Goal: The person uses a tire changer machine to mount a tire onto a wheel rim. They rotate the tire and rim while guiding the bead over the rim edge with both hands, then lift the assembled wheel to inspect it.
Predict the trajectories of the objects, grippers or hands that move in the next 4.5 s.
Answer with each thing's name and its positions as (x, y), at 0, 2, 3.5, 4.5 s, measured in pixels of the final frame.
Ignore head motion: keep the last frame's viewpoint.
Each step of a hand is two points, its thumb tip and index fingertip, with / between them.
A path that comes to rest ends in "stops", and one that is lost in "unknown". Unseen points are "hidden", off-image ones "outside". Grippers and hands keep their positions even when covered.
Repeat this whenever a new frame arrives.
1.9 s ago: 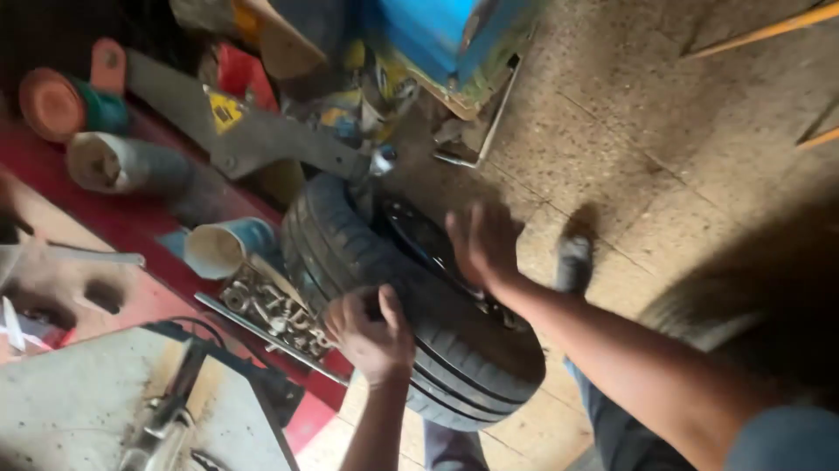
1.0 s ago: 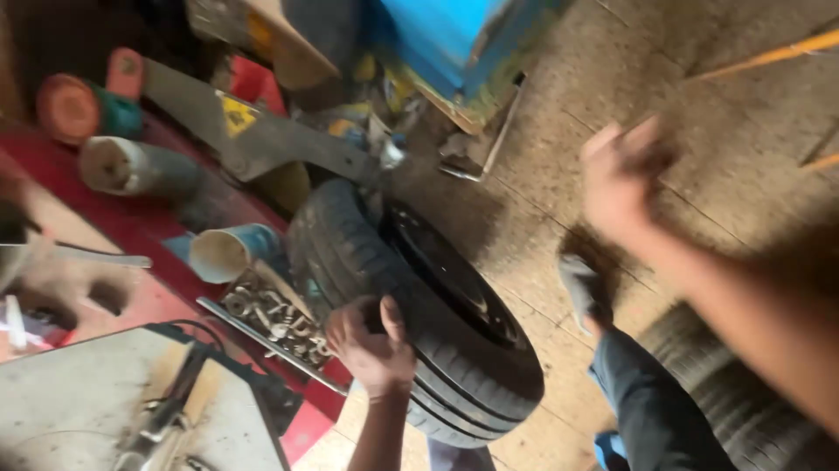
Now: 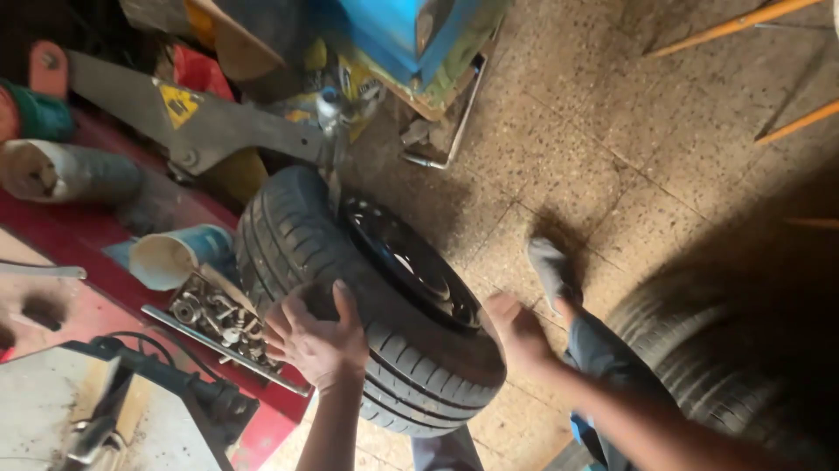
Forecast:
black tire on steel rim: (372, 301) (459, 353) (384, 320) (399, 293)
grey bead breaker arm with lever handle: (256, 132) (256, 132) (256, 132) (277, 102)
left hand: (344, 284)/(313, 288) (580, 430)/(565, 416) (413, 333)/(362, 328) (356, 241)/(312, 236)
right hand: (517, 290)/(503, 285) (465, 321)/(473, 316) (545, 285)/(540, 292) (359, 24)/(381, 19)

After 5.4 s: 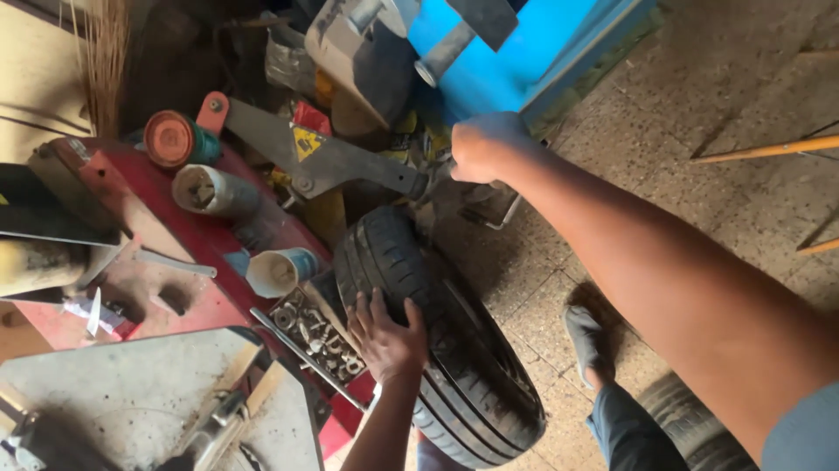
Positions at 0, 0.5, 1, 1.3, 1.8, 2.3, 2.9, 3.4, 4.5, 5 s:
black tire on steel rim: (439, 336) (419, 336) (419, 332) (418, 332) (416, 331) (418, 326) (422, 326) (420, 324) (415, 322) (413, 322)
grey bead breaker arm with lever handle: (363, 166) (348, 170) (348, 166) (347, 166) (343, 167) (342, 167) (345, 177) (343, 172) (339, 168) (336, 170)
right hand: (455, 170)/(476, 158) (456, 169)/(461, 166) (457, 166)/(464, 162) (455, 165)/(461, 161) (442, 163)/(450, 157) (431, 177)/(445, 163) (423, 183)/(444, 170) (416, 181)/(442, 166) (409, 183)/(434, 167) (405, 184)/(431, 174)

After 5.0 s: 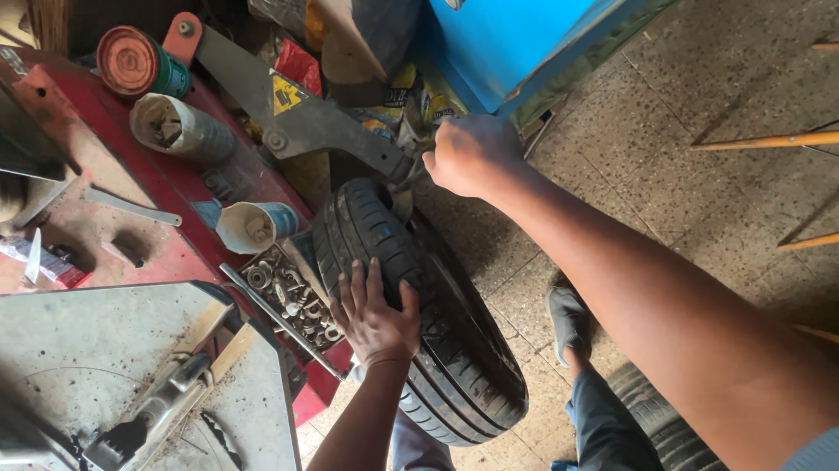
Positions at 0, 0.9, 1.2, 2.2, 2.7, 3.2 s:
grey bead breaker arm with lever handle: (343, 133) (342, 136) (343, 138) (326, 138) (342, 123) (339, 122)
right hand: (429, 159)/(457, 151) (433, 156)/(460, 176) (432, 156)/(457, 175) (407, 159)/(423, 163) (413, 164)/(427, 171) (414, 161)/(422, 166)

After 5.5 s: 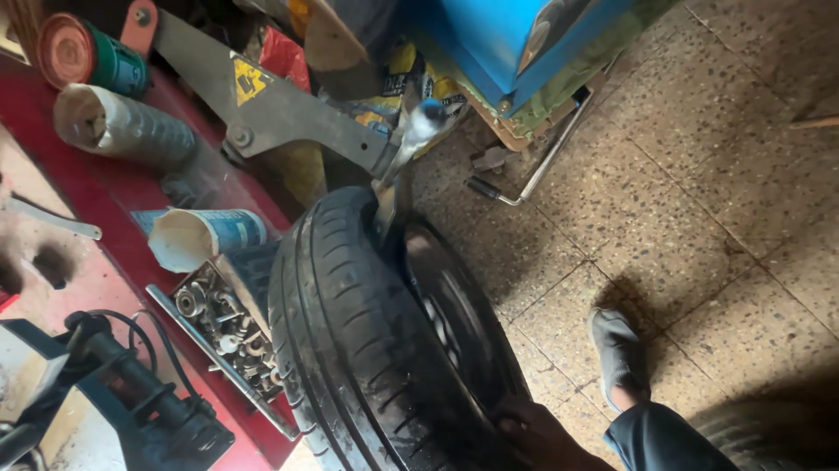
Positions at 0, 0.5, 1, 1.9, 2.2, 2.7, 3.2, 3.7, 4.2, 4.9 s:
black tire on steel rim: (400, 343) (409, 324) (420, 368) outside outside (428, 461) (422, 458) (416, 454) (420, 453) (414, 448)
grey bead breaker arm with lever handle: (315, 123) (315, 123) (315, 123) (326, 150) (324, 160) (315, 150) (308, 153) (303, 158) (307, 156) (299, 151)
right hand: (504, 428)/(500, 424) (507, 377)/(490, 389) (517, 303)/(503, 315) (434, 116)/(467, 135) (430, 139)/(470, 142) (440, 149)/(474, 150) (458, 174)/(480, 189) (447, 168)/(458, 170) (443, 174)/(458, 171) (427, 180)/(449, 174)

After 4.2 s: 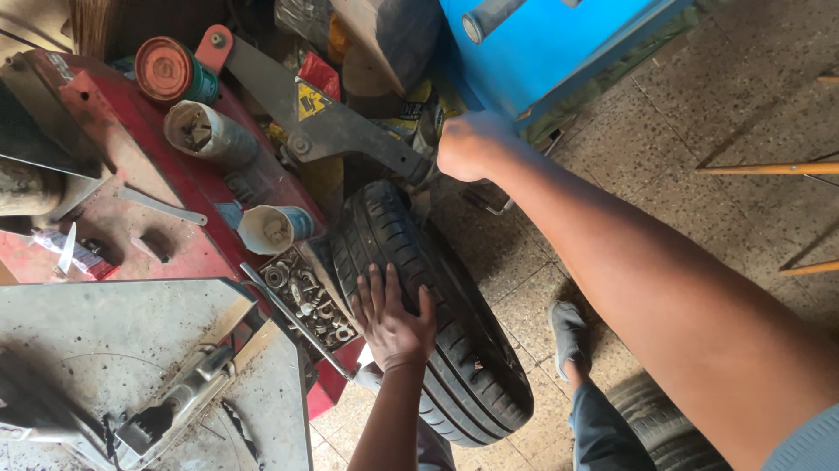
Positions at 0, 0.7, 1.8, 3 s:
black tire on steel rim: (433, 313) (429, 310) (433, 308) (463, 316)
left hand: (421, 289)/(388, 265) (422, 287)/(387, 264) (422, 285)/(388, 261) (448, 306)/(414, 278)
right hand: (454, 152)/(460, 151) (445, 155)/(455, 153) (436, 165)/(447, 167) (439, 187)/(443, 185)

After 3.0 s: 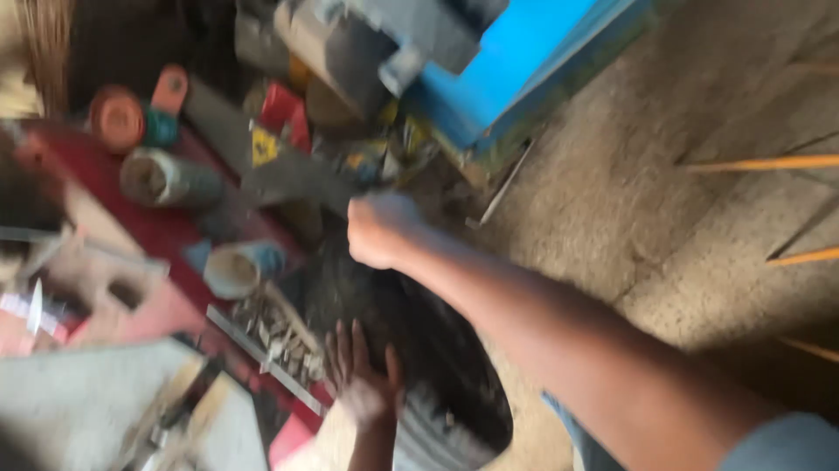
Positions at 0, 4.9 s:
black tire on steel rim: (404, 353) (406, 336)
grey bead breaker arm with lever handle: (312, 183) (331, 151)
left hand: (389, 344)/(355, 318) (349, 387)/(324, 384)
right hand: (365, 234)/(372, 230) (499, 403)/(495, 383)

